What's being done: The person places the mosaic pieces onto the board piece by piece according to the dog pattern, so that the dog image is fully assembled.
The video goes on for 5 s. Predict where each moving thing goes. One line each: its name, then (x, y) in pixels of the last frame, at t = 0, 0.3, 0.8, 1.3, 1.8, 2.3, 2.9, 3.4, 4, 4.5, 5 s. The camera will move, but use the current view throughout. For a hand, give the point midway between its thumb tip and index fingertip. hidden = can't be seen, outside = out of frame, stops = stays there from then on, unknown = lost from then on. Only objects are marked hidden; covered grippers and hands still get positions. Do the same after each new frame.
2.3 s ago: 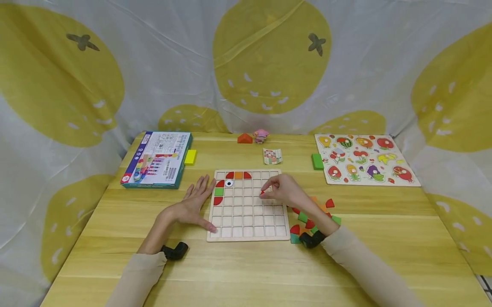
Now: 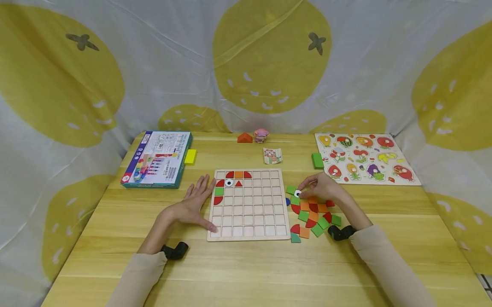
round white eye piece: (298, 194) (299, 189) (300, 188) (263, 180) (248, 182) stops
red quarter-circle piece: (314, 207) (314, 207) (314, 207) (314, 207) (314, 207) (314, 207) (314, 207) (314, 207) (311, 202) (308, 197) (304, 188)
right hand: (294, 193) (295, 189) (295, 189) (261, 181) (245, 182) (242, 183) (258, 176) (305, 199) (306, 202) (306, 199) (305, 190)

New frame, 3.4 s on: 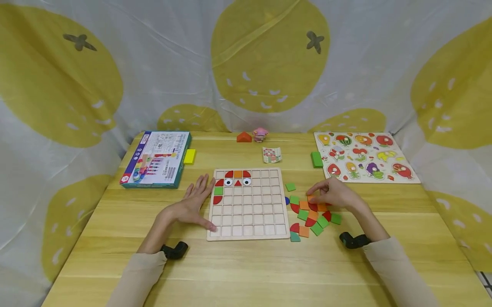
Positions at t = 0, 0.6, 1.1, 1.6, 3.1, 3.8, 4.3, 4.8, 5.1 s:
red quarter-circle piece: (313, 206) (310, 201) (307, 196) (304, 187) (264, 179) (256, 182) stops
right hand: (304, 198) (305, 201) (305, 198) (304, 189) (260, 181) (251, 182) (252, 182) (277, 177) (291, 185)

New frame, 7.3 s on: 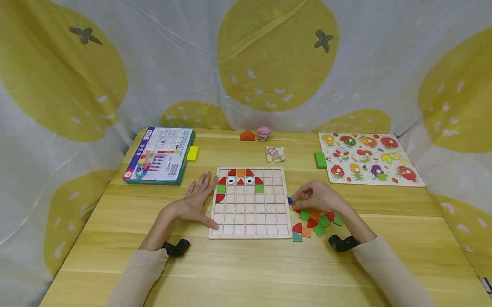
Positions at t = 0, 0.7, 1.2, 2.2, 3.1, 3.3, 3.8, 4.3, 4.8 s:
red quarter-circle piece: (296, 208) (295, 207) (293, 202) (284, 193) (250, 188) stops
right hand: (287, 204) (292, 211) (291, 205) (279, 193) (244, 188) (244, 189) (247, 192) (297, 184) (328, 204)

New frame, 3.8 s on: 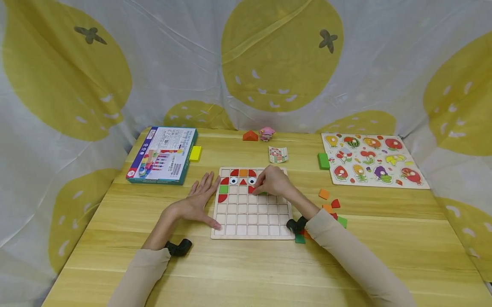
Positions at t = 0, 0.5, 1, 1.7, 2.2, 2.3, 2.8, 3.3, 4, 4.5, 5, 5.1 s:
red quarter-circle piece: (336, 204) (336, 204) (336, 204) (333, 201) (331, 197) (328, 194) (251, 187) (238, 191) (236, 187) stops
right hand: (249, 192) (300, 185) (332, 205) (332, 203) (328, 200) (324, 197) (249, 192) (235, 193) (231, 189) stops

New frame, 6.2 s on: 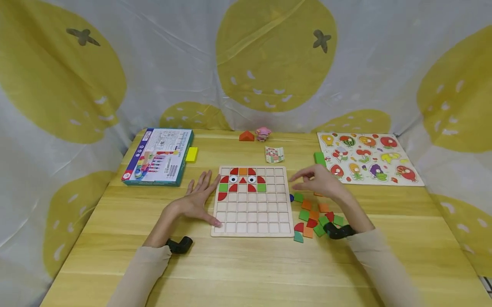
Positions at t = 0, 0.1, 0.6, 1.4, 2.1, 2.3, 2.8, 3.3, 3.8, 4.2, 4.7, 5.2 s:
red quarter-circle piece: (330, 216) (330, 216) (330, 216) (326, 204) (268, 196) (242, 196) (232, 199) stops
right hand: (286, 186) (304, 197) (325, 218) (322, 205) (266, 198) (239, 199) (227, 197) (226, 199) (226, 197) (250, 186) (308, 213) (306, 221)

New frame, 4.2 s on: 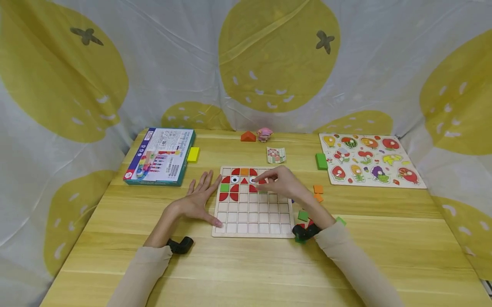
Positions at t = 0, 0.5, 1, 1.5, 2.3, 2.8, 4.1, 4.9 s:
red quarter-circle piece: (313, 224) (313, 224) (312, 223) (313, 216) (255, 197) stops
right hand: (252, 187) (310, 214) (307, 222) (309, 218) (252, 199) (248, 196) (264, 188) (315, 190)

